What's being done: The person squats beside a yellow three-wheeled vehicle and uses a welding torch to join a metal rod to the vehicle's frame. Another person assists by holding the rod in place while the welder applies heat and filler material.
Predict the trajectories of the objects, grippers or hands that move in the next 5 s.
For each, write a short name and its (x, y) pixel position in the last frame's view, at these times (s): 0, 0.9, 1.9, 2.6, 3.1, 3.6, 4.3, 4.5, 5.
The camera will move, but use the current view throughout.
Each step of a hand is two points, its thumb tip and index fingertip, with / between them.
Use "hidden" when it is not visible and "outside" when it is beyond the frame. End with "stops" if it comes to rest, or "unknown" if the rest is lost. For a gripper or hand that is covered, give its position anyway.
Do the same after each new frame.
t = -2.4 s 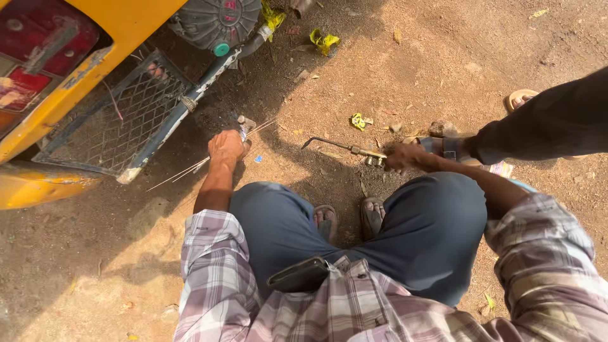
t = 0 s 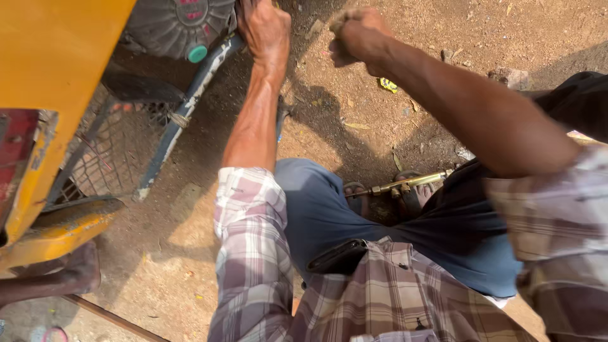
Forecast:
brass gas welding torch: (404, 184) (404, 184) (404, 184) (404, 184) (404, 184) (404, 184) (369, 188) stops
metal bumper pipe with mesh guard: (179, 120) (162, 126) (167, 122) (181, 106) (184, 103) (183, 108) (167, 119) stops
left hand: (264, 4)/outside outside (242, 42)/(222, 22) (240, 31)/(231, 14) (242, 26)/(234, 13) (242, 32)/(236, 21) (230, 51)/(224, 35) (225, 56)/(218, 32) (233, 58)/(215, 22)
right hand: (332, 28)/(325, 31) outside (262, 1)/outside outside outside (293, 33)/(296, 37) (232, 20)/(239, 18) (225, 24)/(228, 17) (239, 38)/(221, 14)

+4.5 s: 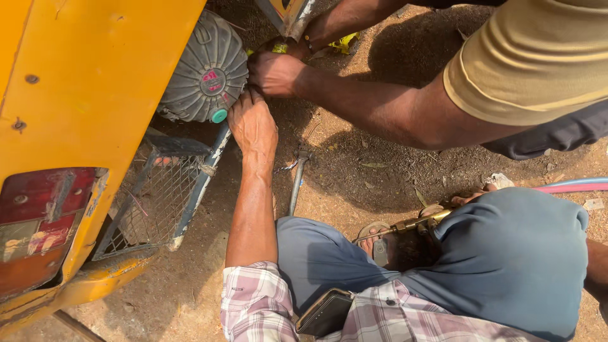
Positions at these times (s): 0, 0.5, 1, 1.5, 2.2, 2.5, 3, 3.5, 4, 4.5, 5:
brass gas welding torch: (409, 224) (411, 223) (399, 227) (389, 227) (377, 229) (373, 229) (377, 226) (381, 225) (378, 227) hidden hidden
metal bumper pipe with mesh guard: (207, 169) (206, 168) (208, 166) (208, 165) (213, 161) (214, 161) (215, 162) (212, 164) (212, 162) (208, 151) (204, 139)
left hand: (258, 110)/(252, 91) (265, 111)/(249, 83) (261, 99)/(250, 80) (260, 97)/(250, 77) (260, 89)/(270, 95) (263, 87)/(263, 83) (262, 90)/(256, 77) stops
right hand: (257, 83)/(260, 77) (270, 94)/(255, 76) (285, 96)/(276, 83) (271, 102)/(254, 90) (276, 85)/(263, 85) (284, 78)/(266, 90) (277, 81)/(269, 81) (270, 76)/(269, 76) (264, 76)/(265, 76) (241, 92)/(236, 92) (243, 77)/(236, 76)

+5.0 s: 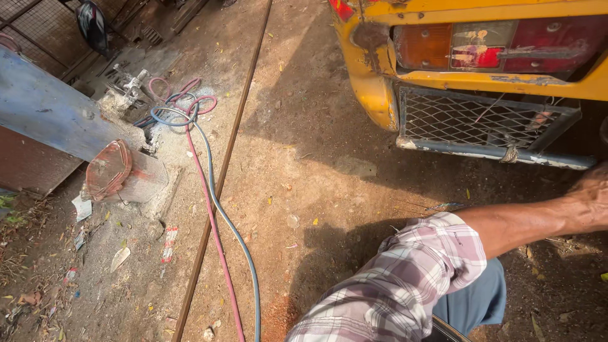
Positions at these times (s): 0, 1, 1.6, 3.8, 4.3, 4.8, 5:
metal bumper pipe with mesh guard: (510, 155) (485, 159) stops
left hand: (603, 189)/outside (604, 199)/outside (607, 202)/outside outside outside (587, 186)/(595, 177) (583, 188)/outside
right hand: (604, 174)/(602, 165) outside outside outside outside outside outside

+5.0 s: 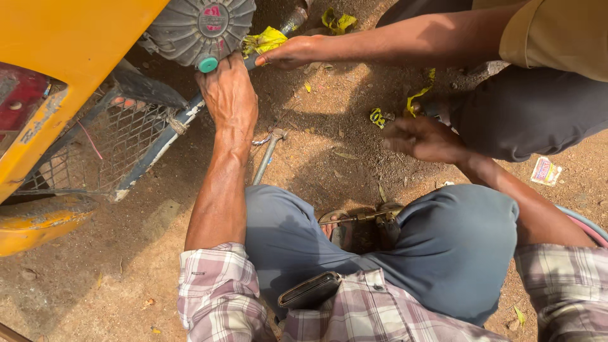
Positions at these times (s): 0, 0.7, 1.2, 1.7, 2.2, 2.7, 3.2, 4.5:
left hand: (238, 71)/(232, 49) (238, 73)/(236, 63) (240, 75)/(232, 67) (238, 71)/(231, 66) (240, 68)/(235, 59) (144, 181)/(122, 202) (70, 237)/(70, 220) (79, 201)/(104, 201)
right hand: (389, 147)/(386, 143) outside outside outside outside (300, 8)/(303, 10) (294, 22)/(299, 19) (276, 33)/(276, 22)

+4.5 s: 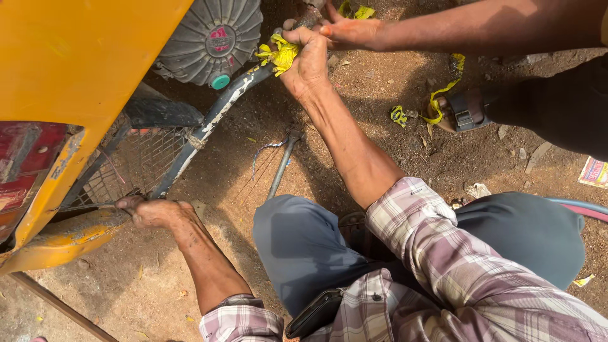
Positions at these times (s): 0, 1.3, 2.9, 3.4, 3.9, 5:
left hand: (116, 206)/(139, 204) (171, 191)/(158, 198) (313, 26)/(298, 21) (319, 32)/(295, 18) (317, 28)/(298, 16) (316, 19)/outside
right hand: (290, 36)/(290, 24) (288, 37)/(284, 33) outside outside outside outside

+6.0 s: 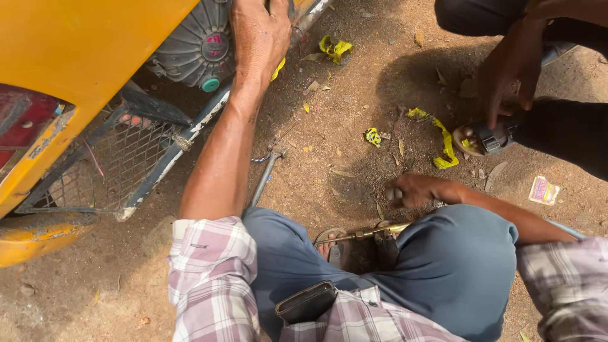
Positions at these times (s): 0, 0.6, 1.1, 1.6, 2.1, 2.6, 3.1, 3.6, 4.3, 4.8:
brass gas welding torch: (372, 232) (378, 219) (370, 204) (371, 218) (391, 203) (346, 154) (320, 149) (301, 148) (286, 161) (275, 166)
bunch of thin filler rods: (280, 138) (280, 138) (280, 138) (280, 138) (280, 138) (280, 138) (280, 138) (231, 179) (207, 199) (193, 198)
metal bumper pipe with mesh guard: hidden (184, 142) (184, 142) (169, 150) (166, 167) stops
right hand: (389, 200)/(388, 199) (424, 226)/(407, 219) (407, 217)/(393, 216) (401, 242)/(389, 243) (400, 232)/(394, 238) (369, 175)/(370, 172) (339, 163)/(348, 165) (321, 158)/(327, 154) (308, 172)/(316, 169) (293, 177)/(301, 175)

